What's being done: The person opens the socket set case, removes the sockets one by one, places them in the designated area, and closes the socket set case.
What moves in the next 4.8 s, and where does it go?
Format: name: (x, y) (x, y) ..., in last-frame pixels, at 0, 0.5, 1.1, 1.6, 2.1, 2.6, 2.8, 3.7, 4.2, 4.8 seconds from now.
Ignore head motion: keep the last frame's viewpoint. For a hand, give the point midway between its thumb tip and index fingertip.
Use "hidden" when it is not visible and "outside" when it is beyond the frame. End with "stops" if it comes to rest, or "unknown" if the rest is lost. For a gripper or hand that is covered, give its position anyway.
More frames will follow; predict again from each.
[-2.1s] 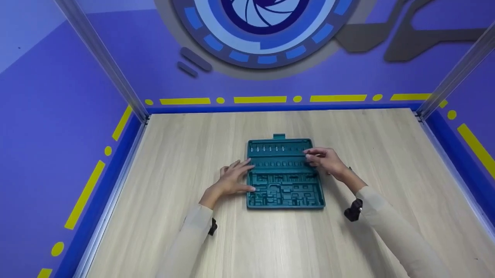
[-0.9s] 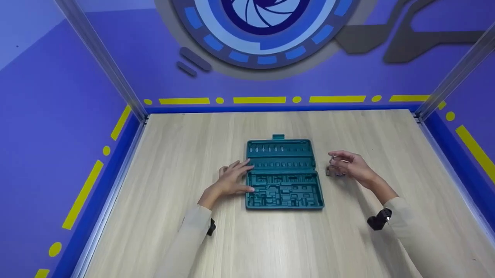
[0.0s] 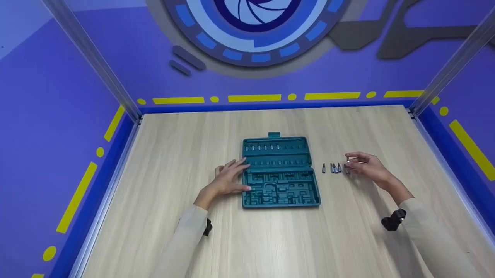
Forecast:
right hand: (348, 163) (352, 167) (353, 170) (353, 166) (335, 160) (307, 156) (296, 152) (280, 148) stops

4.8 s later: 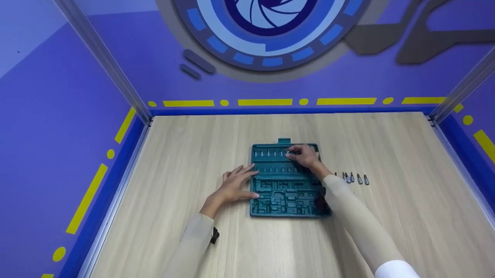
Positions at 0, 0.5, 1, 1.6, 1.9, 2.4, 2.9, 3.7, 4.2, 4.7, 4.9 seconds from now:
small silver bit socket: (288, 153) (289, 150) (293, 160) (305, 167) (318, 170) (335, 170) (354, 169) (371, 178) stops
right hand: (291, 155) (291, 153) (295, 163) (308, 169) (318, 167) (336, 170) (355, 168) (371, 180) stops

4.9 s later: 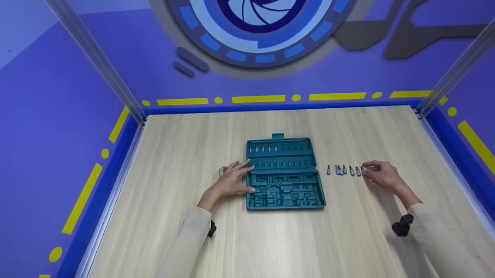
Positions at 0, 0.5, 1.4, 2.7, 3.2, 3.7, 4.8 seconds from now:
small silver bit socket: (275, 148) (275, 148) (275, 148) (275, 148) (276, 148) (276, 147) (288, 149)
right hand: (365, 171) (366, 168) (309, 157) (280, 148) (279, 149) (279, 149) (289, 150)

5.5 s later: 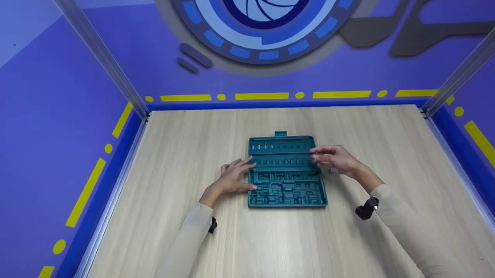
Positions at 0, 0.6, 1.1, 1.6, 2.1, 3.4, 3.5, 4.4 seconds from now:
small silver bit socket: (313, 156) (333, 159) (346, 164) (354, 167) (364, 166) (372, 171) stops
right hand: (315, 157) (331, 161) (345, 166) (354, 169) (362, 168) (372, 174) (372, 174) (375, 170)

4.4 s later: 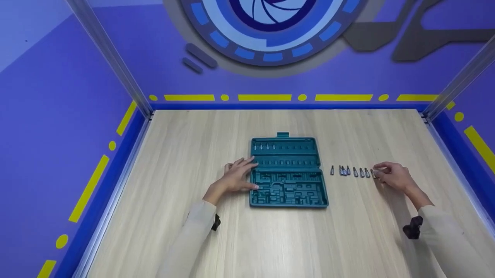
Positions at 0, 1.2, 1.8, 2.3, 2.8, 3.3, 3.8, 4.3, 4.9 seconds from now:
small silver bit socket: (274, 147) (274, 147) (274, 147) (274, 147) (275, 146) (274, 147) (274, 146) (282, 146) (297, 152)
right hand: (376, 172) (327, 154) (289, 146) (278, 148) (277, 148) (277, 149) (278, 148) (285, 148) (298, 151)

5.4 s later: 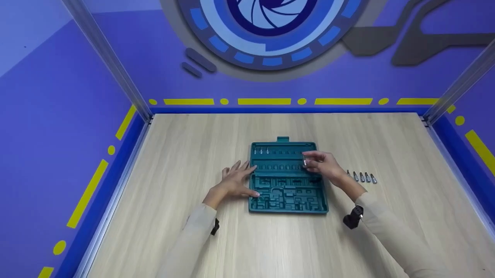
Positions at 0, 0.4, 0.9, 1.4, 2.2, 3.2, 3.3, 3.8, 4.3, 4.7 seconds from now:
small silver bit socket: (305, 162) (307, 162) (332, 162) (365, 164) (379, 178) stops
right hand: (307, 160) (308, 159) (333, 161) (366, 164) (379, 178) (381, 175) (381, 171) (357, 161) (325, 159) (298, 153)

